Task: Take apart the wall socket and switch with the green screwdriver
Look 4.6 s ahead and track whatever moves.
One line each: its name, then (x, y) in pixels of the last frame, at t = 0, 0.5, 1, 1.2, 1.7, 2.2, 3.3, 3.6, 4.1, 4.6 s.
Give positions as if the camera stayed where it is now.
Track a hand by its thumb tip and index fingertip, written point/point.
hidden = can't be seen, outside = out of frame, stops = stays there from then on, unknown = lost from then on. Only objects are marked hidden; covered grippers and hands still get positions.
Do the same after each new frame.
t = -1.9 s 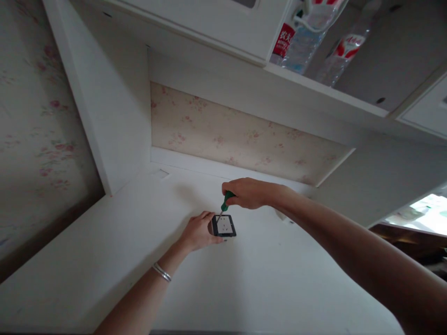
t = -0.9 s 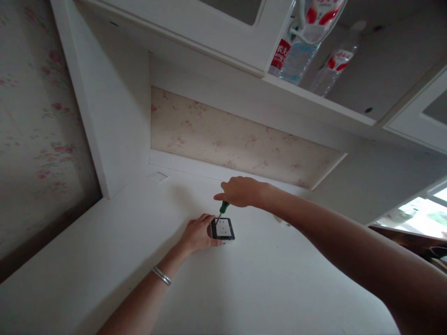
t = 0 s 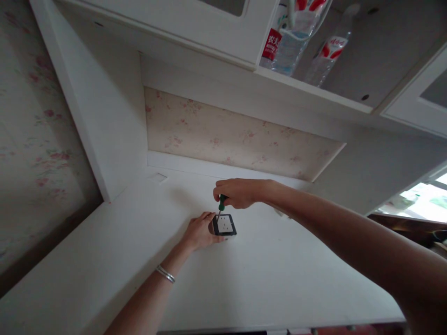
right hand: (228, 203)/(219, 204) (219, 198)/(217, 200) (215, 197)/(218, 196) (222, 202)/(214, 200) (221, 198)/(212, 197) (222, 200)/(215, 200) (223, 203)/(219, 198) (223, 201)/(217, 199) (219, 199)/(218, 195) (221, 197)/(219, 198)

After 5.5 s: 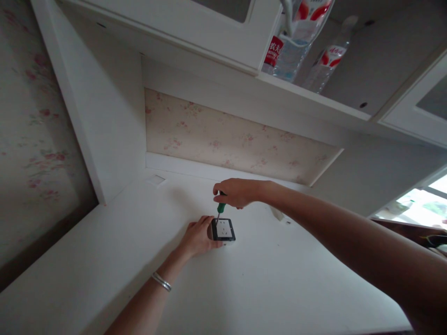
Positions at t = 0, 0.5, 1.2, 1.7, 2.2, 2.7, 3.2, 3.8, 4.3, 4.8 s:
green screwdriver: (221, 207) (222, 206) (219, 206) (220, 208) (219, 207) (220, 207) (219, 206) (232, 201) (244, 208) (244, 209)
right hand: (220, 203)/(217, 199) (224, 205)/(217, 202) (222, 205)/(212, 201) (218, 204)/(217, 200) (220, 207)/(212, 203) (218, 202)/(216, 200) (216, 209)/(214, 201) (239, 197)/(233, 196) (249, 203)/(246, 202) (247, 203)/(246, 202)

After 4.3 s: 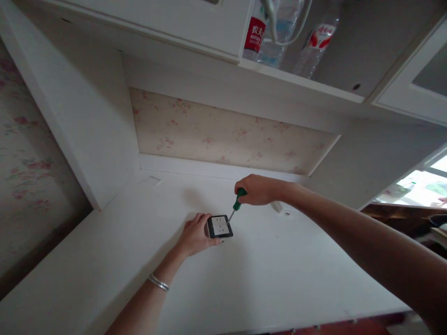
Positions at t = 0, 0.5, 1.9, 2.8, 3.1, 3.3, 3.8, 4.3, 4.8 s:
green screwdriver: (237, 204) (238, 204) (238, 204) (237, 204) (242, 197) (254, 195) (255, 223) (246, 237) (250, 239)
left hand: (220, 242)/(214, 217) (220, 242)/(214, 217) (220, 242)/(215, 217) (220, 241)/(214, 217) (219, 241)/(212, 218) (220, 242)/(212, 219) (219, 236)/(211, 213) (217, 236)/(208, 211) (221, 234)/(210, 209)
right hand: (241, 199)/(239, 197) (239, 198)/(239, 197) (236, 201)/(234, 200) (233, 199)/(231, 199) (247, 191)/(241, 190) (260, 191)/(256, 189) (256, 231)/(253, 224) (241, 249)/(236, 237) (239, 216)/(234, 215)

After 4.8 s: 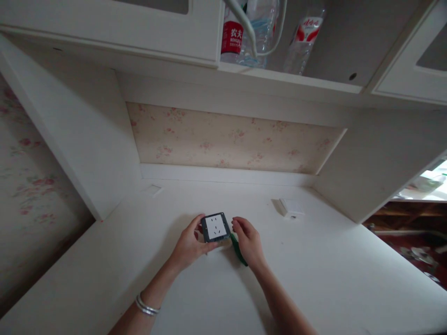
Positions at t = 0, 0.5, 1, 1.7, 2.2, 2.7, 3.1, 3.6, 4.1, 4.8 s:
left hand: (217, 243)/(206, 216) (218, 243)/(206, 214) (218, 244)/(209, 215) (214, 235)/(211, 219) (215, 236)/(212, 218) (214, 235)/(211, 219) (209, 226)/(207, 217) (209, 227)/(208, 224) (208, 226)/(212, 226) (208, 227)/(209, 222)
right hand: (236, 223)/(231, 221) (230, 228)/(226, 219) (229, 231)/(226, 219) stops

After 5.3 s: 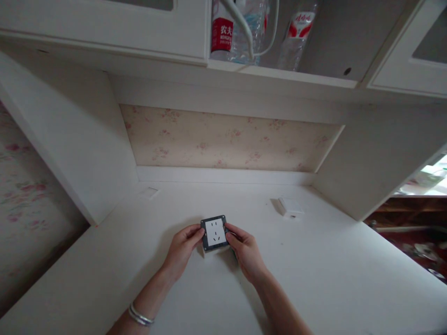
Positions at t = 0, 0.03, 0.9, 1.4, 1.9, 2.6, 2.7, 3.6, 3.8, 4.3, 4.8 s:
black-framed socket panel: (214, 233) (215, 233) (208, 225) (193, 216) (190, 216) (183, 209) (183, 210) (171, 211) (169, 211) (152, 215) (125, 209)
left hand: (205, 230)/(207, 225) (205, 230)/(206, 225) (197, 227)/(199, 220) (189, 220)/(188, 217) (181, 211)/(182, 209) (163, 197)/(163, 195) (165, 198)/(166, 199) (167, 213)/(169, 212) (165, 213)/(166, 214) (150, 217)/(150, 218) (121, 215)/(122, 217)
right hand: (227, 235)/(224, 225) (226, 235)/(224, 225) (217, 222)/(215, 221) (200, 212)/(201, 212) (196, 211)/(197, 211) (190, 206)/(190, 206) (189, 205)/(190, 205) (180, 208)/(179, 209) (178, 208)/(175, 209) (161, 213)/(161, 213) (152, 200)/(154, 200)

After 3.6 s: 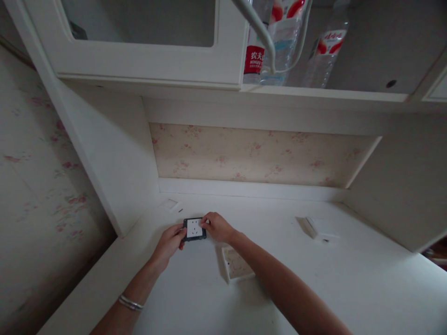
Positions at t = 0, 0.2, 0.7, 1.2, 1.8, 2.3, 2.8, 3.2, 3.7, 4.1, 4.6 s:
green screwdriver: (267, 288) (267, 288) (267, 288) (267, 288) (267, 288) (259, 266) (255, 264) (249, 263) stops
black-framed socket panel: (194, 228) (192, 227) (176, 231) (150, 222) (156, 218) (160, 219) stops
open white mounting box: (237, 263) (237, 263) (237, 263) (237, 263) (237, 263) (240, 250) (203, 202) (191, 197) stops
left hand: (190, 229)/(190, 227) (188, 230)/(188, 230) (173, 233)/(173, 234) (145, 228)/(145, 229) (158, 225)/(152, 224) (239, 270)/(238, 267) (201, 211)/(204, 210) (188, 203)/(188, 204) (204, 219)/(205, 215) (229, 258)/(231, 258) (231, 268)/(236, 269)
right hand: (202, 225)/(200, 225) (200, 225)/(197, 225) (183, 229)/(183, 228) (173, 213)/(175, 213) (223, 226)/(219, 226) (268, 280)/(259, 271) (267, 278)/(258, 272) (265, 279)/(258, 273) (264, 279)/(257, 272) (254, 282)/(250, 264) (311, 231)/(323, 221)

